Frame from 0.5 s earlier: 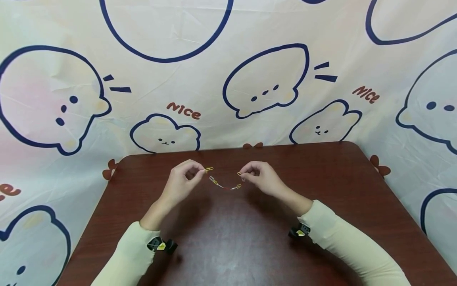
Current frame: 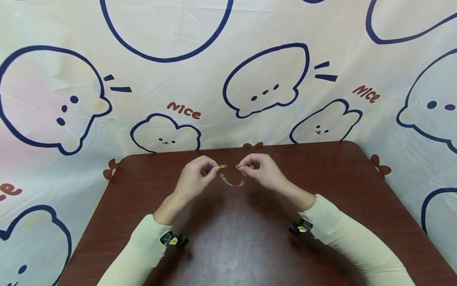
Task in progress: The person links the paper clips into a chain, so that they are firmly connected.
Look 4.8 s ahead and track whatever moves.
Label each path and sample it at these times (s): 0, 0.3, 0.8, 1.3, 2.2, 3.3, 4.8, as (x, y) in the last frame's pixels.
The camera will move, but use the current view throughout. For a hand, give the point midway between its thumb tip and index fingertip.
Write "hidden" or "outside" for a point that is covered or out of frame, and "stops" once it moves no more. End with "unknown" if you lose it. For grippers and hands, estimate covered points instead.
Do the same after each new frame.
colorful paper clip chain: (231, 178) (233, 178) (234, 179) (236, 178) (239, 178) (250, 184) (249, 177)
left hand: (213, 169) (220, 170) (223, 170) (222, 171) (224, 172) (233, 178) (235, 166)
right hand: (235, 169) (230, 167) (229, 168) (233, 168) (240, 175) (253, 176) (252, 164)

